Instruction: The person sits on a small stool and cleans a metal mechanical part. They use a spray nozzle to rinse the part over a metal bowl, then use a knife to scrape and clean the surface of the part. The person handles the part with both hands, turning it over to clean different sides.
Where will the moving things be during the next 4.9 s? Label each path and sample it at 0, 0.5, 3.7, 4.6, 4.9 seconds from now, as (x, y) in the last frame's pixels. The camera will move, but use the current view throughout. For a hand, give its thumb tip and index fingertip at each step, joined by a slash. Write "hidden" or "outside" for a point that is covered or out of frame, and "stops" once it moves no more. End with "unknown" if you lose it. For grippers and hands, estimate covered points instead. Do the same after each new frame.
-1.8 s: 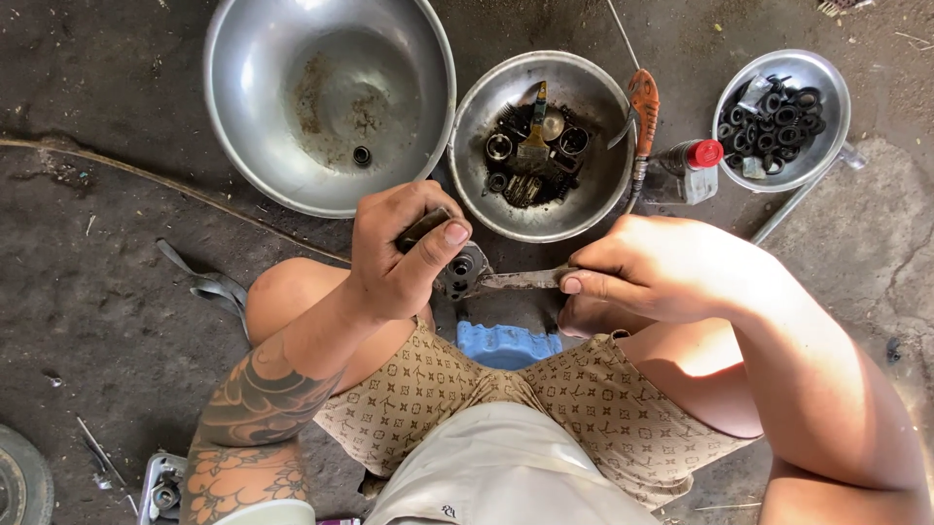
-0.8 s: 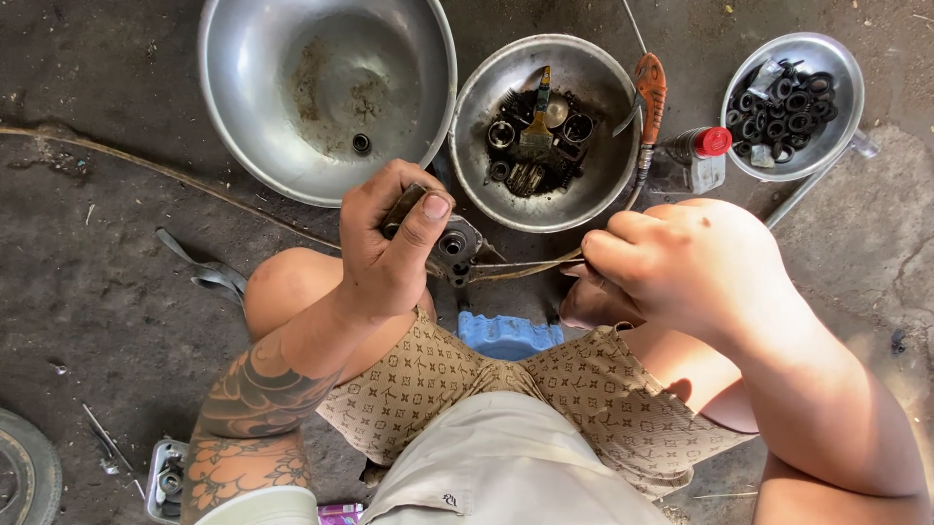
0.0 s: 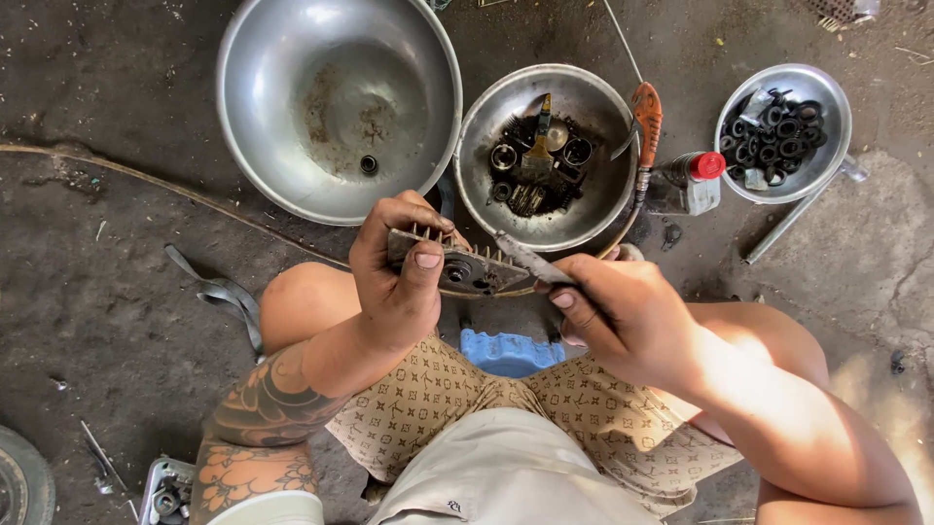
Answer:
grey finned metal part: (458, 265) (456, 272) hidden (535, 222) (539, 226)
worn steel knife: (558, 277) (530, 287) hidden (582, 229) (595, 233)
left hand: (427, 245)/(440, 230) (430, 267)/(437, 242) (499, 103)/(545, 120) (496, 165)/(577, 176) (493, 172)/(575, 182)
right hand: (559, 291)/(545, 304) (532, 294)/(526, 294) (586, 269)/(549, 233) (575, 232)/(577, 267) (584, 226)/(575, 257)

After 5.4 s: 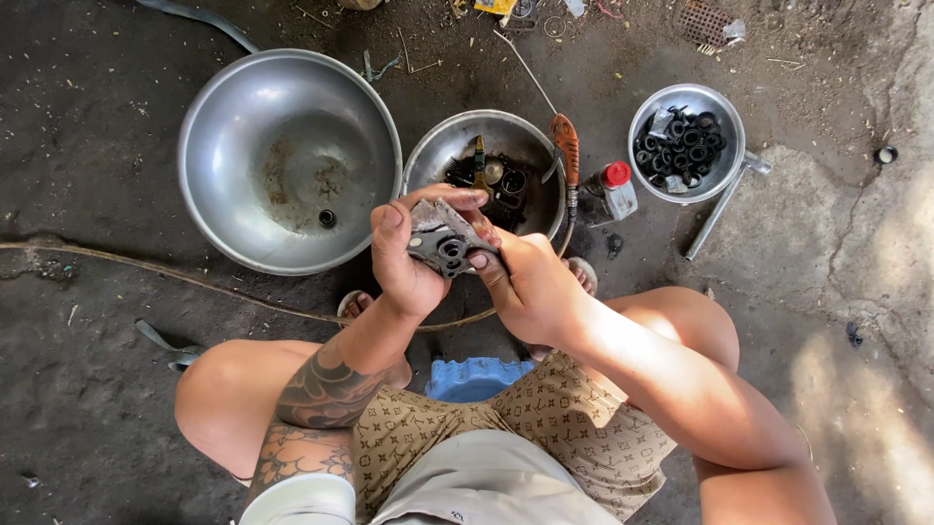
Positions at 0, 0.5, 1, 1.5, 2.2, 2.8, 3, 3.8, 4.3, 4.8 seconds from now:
grey finned metal part: (444, 242) (438, 266) (439, 274) (462, 244) (481, 234) (490, 234) (491, 235) (429, 222) (425, 234) (441, 221)
worn steel knife: (483, 245) (501, 255) (504, 266) (552, 223) (567, 196) (574, 209) (573, 212) (538, 257) (498, 265) (487, 256)
left hand: (392, 204)/(476, 198) (365, 238)/(459, 216) (371, 258)/(462, 231) (392, 226)/(461, 197) (446, 291)/(473, 160) (454, 277)/(488, 186) (456, 277)/(486, 190) (389, 240)/(433, 196) (398, 256)/(429, 208) (443, 250)/(448, 186)
right hand: (471, 238)/(470, 264) (490, 260)/(459, 258) (480, 267)/(458, 258) (522, 234)/(518, 261) (544, 208)/(531, 232) (545, 215)/(548, 246) (547, 218)/(549, 249) (555, 264)/(527, 240) (512, 273)/(503, 250) (498, 262)/(495, 243)

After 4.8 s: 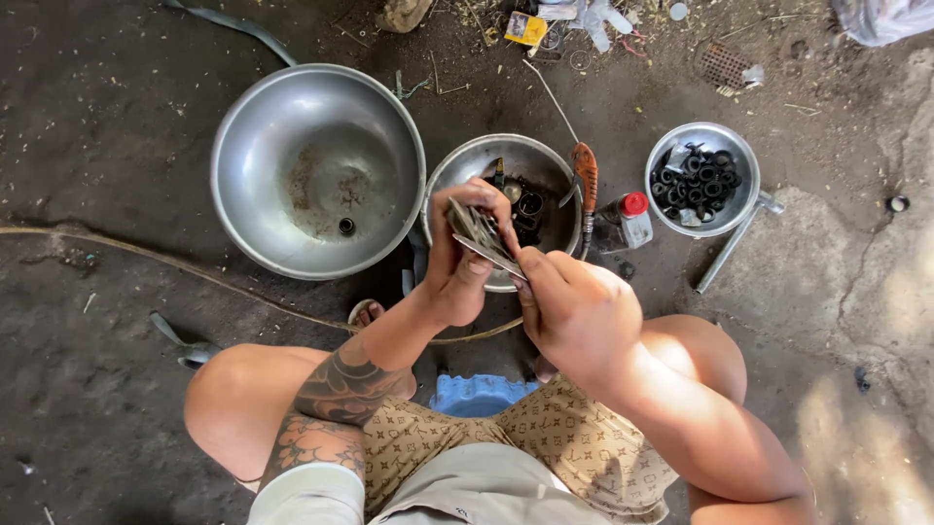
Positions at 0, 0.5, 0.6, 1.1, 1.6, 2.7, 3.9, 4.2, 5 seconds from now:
grey finned metal part: (476, 233) (476, 221) (472, 217) (465, 236) (462, 262) (404, 259) (372, 246) (360, 238) (366, 221)
worn steel knife: (514, 270) (516, 249) (516, 238) (493, 277) (471, 318) (488, 298) (461, 282) (449, 275) (446, 260)
left hand: (477, 260)/(484, 201) (489, 238)/(485, 205) (486, 229)/(476, 202) (460, 284)/(462, 201) (424, 255)/(448, 218) (353, 327)/(349, 244) (325, 315)/(300, 235) (322, 308)/(302, 234) (334, 295)/(320, 201)
right hand: (524, 276)/(522, 258) (525, 259)/(520, 236) (530, 252)/(523, 225) (511, 293)/(488, 231) (489, 331)/(460, 270) (502, 317)/(499, 263) (475, 297)/(466, 244) (460, 288)/(457, 236) (456, 276)/(451, 224)

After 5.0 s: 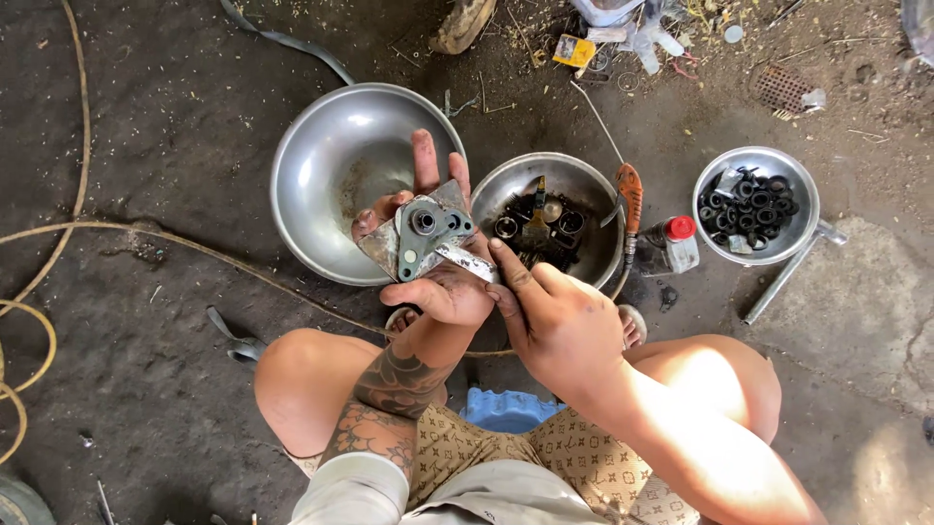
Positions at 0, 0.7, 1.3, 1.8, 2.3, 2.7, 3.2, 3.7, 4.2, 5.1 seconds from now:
grey finned metal part: (420, 232) (443, 236) (442, 247) (435, 247) (432, 247) (424, 253) (422, 269) (431, 261) (443, 242) (521, 270)
worn steel knife: (490, 273) (488, 272) (490, 273) (482, 269) (484, 271) (477, 275) (485, 288) (494, 290) (504, 278) (596, 297)
left hand: (386, 299)/(380, 211) (395, 297)/(387, 192) (394, 308)/(394, 224) (388, 302)/(394, 219) (383, 304)/(382, 223) (372, 312)/(371, 232) (371, 337)/(371, 261) (373, 322)/(381, 236) (385, 298)/(393, 200) (497, 297)/(493, 208)
right hand: (499, 289)/(498, 238) (494, 293)/(501, 236) (495, 288)/(498, 237) (486, 287)/(490, 232) (481, 285)/(487, 227) (473, 288)/(477, 230) (480, 292)/(486, 237) (499, 284)/(501, 238) (510, 276)/(514, 230) (535, 286)/(545, 279)

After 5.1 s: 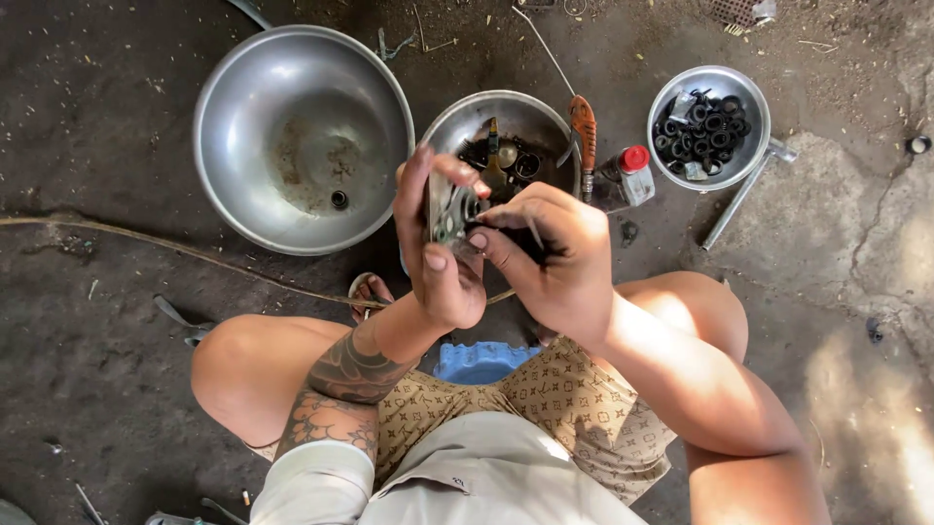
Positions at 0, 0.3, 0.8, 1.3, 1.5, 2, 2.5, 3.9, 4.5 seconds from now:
grey finned metal part: (452, 216) (421, 227) (410, 248) (402, 252) (403, 248) (459, 200) (496, 221) (515, 228) (517, 239)
worn steel knife: (537, 236) (530, 221) (563, 220) (571, 230) (573, 223) (575, 208) (568, 229) (550, 247) (559, 254)
left hand: (429, 248)/(414, 149) (359, 247)/(359, 155) (335, 267)/(359, 170) (331, 274)/(357, 180) (335, 275)/(369, 182) (419, 185)/(468, 128) (463, 226)/(517, 168) (527, 251)/(522, 191) (539, 269)/(547, 202)
right hand: (472, 232)/(481, 223) (489, 228)/(488, 231) (522, 223)/(529, 236) (510, 240)/(519, 234) (514, 243)/(519, 233) (565, 225)/(544, 165) (559, 242)/(560, 176) (537, 263)/(551, 215) (553, 270)/(569, 232)

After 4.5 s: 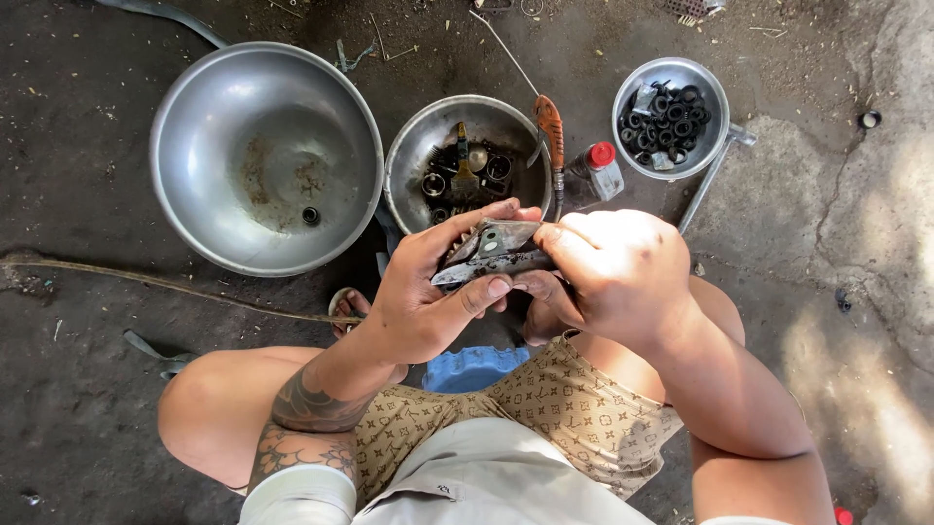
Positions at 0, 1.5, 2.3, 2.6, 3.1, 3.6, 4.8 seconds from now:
grey finned metal part: (489, 249) (492, 246) (485, 246) (485, 241) (469, 199) (481, 205) (492, 222)
worn steel knife: (533, 260) (517, 262) (522, 258) (518, 251) (505, 211) (509, 219) (512, 232)
left hand: (513, 278)/(515, 210) (507, 271)/(505, 211) (512, 276)/(507, 202) (503, 256)/(499, 199) (473, 207)/(485, 210) (491, 227)/(503, 174) (492, 241)/(498, 207)
right hand: (528, 276)/(541, 236) (515, 277)/(533, 252) (515, 270)/(540, 253) (516, 266)/(539, 249) (493, 221)/(531, 217) (496, 231)/(529, 217) (504, 243)/(534, 236)

